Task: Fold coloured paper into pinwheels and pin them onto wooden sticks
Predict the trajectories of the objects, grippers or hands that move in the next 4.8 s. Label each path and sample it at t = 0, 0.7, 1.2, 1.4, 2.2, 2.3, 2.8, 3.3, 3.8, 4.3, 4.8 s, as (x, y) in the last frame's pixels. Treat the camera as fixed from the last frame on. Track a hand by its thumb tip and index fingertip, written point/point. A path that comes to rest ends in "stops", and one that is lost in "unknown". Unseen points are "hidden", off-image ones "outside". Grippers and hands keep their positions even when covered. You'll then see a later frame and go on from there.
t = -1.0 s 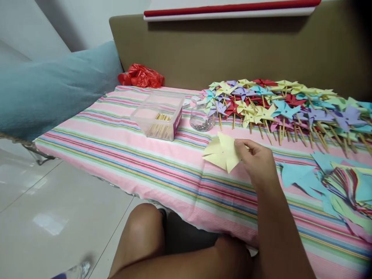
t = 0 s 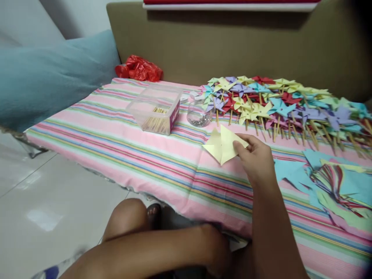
yellow paper pinwheel: (223, 145) (221, 139) (211, 135) (208, 134) (210, 130) (211, 130) (210, 132) (215, 137) (217, 133) (216, 133) (199, 126)
right hand: (234, 141)/(234, 136) (229, 135)/(230, 131) (222, 138)/(228, 130) (220, 140)/(226, 129) (217, 139)/(217, 141) (216, 139)/(217, 141) (215, 139)/(219, 142) (216, 140)/(216, 137) (216, 133)/(215, 134) (214, 133)/(215, 134) (215, 139)/(223, 131)

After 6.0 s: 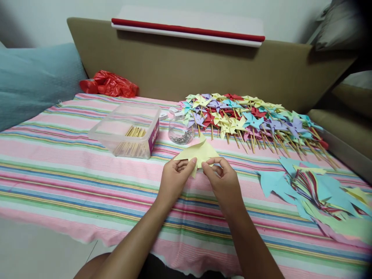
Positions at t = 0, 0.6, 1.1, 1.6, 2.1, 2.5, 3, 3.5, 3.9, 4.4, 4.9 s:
yellow paper pinwheel: (197, 153) (199, 153) (198, 155) (201, 164) (201, 168) (209, 159) (207, 157) (203, 158) (186, 150) (196, 153) (201, 155)
left hand: (201, 159)/(198, 166) (202, 161)/(199, 169) (201, 161)/(197, 166) (201, 169)/(200, 170) (200, 174)/(194, 180) (201, 166)/(197, 161) (207, 164)/(205, 156) (200, 159)/(199, 164) (187, 151)/(186, 152) (195, 156)/(192, 161) (203, 160)/(197, 167)
right hand: (202, 162)/(207, 165) (202, 162)/(207, 165) (201, 162)/(210, 163) (207, 167)/(203, 165) (201, 172)/(198, 173) (208, 163)/(206, 160) (204, 159)/(202, 157) (200, 161)/(200, 159) (199, 165)/(205, 155) (200, 161)/(200, 164) (202, 160)/(204, 163)

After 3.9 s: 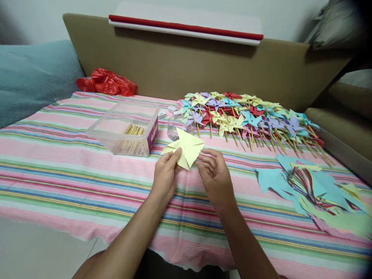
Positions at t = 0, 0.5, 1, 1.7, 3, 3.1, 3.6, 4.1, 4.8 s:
yellow paper pinwheel: (185, 148) (195, 150) (200, 153) (202, 153) (214, 156) (212, 158) (207, 161) (205, 157) (188, 152)
left hand: (185, 148)/(185, 150) (194, 154)/(191, 159) (202, 157)/(196, 165) (200, 157)/(192, 166) (200, 161)/(199, 148) (199, 160)/(199, 152) (197, 159)/(194, 156) (206, 159)/(204, 160) (189, 149)/(187, 154)
right hand: (198, 163)/(203, 152) (199, 158)/(199, 161) (201, 158)/(203, 161) (202, 159)/(223, 146) (214, 155)/(211, 151) (210, 157)/(205, 154) (204, 160)/(201, 158) (204, 157)/(201, 154) (198, 170)/(196, 164)

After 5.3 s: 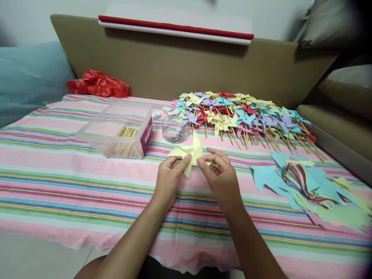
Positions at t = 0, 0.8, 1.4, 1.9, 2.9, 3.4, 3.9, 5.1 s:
yellow paper pinwheel: (191, 154) (192, 154) (194, 155) (197, 158) (208, 156) (214, 163) (211, 164) (111, 118)
left hand: (192, 156)/(191, 162) (193, 157)/(193, 161) (195, 157)/(193, 162) (195, 161)/(191, 169) (170, 177)/(175, 177) unknown
right hand: (200, 160)/(199, 162) (198, 160)/(199, 163) (199, 161)/(200, 164) (197, 162)/(200, 160) (208, 157)/(205, 152) (215, 166)/(210, 159) (212, 166)/(209, 161) (178, 125)/(176, 126)

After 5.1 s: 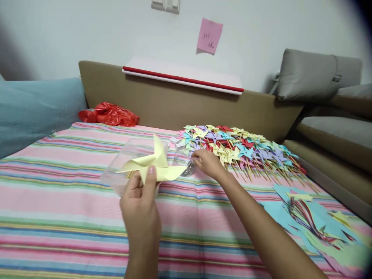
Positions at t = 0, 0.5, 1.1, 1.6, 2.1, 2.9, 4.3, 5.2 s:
yellow paper pinwheel: (154, 165) (138, 168) (151, 169) (157, 169) (162, 168) (200, 183) (232, 204) (231, 206)
left hand: (153, 167)/(156, 168) (137, 167)/(139, 164) (151, 171)/(153, 172) (161, 170)/(160, 171) (163, 172)/(164, 170) (204, 185)/(198, 186) (236, 209)/(235, 214) (237, 210)/(235, 216)
right hand: (194, 159)/(192, 160) (184, 166)/(186, 162) (190, 156)/(190, 156) (184, 157)/(187, 155) (206, 158)/(204, 162) (238, 213)/(230, 199) (238, 216)/(236, 216) (235, 216)/(234, 216)

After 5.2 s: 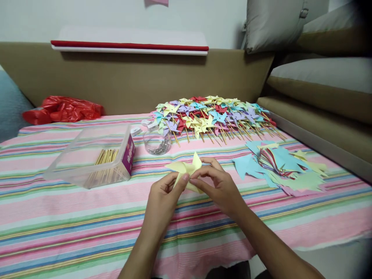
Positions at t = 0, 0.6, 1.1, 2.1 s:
yellow paper pinwheel: (188, 172) (190, 173) (194, 171) (196, 175)
left hand: (190, 174)/(193, 180) (193, 176)/(193, 184) (194, 179)/(195, 170) (191, 178)/(191, 176)
right hand: (192, 180)/(192, 180) (193, 179)/(193, 179) (196, 175)/(208, 162) (196, 175)/(196, 174)

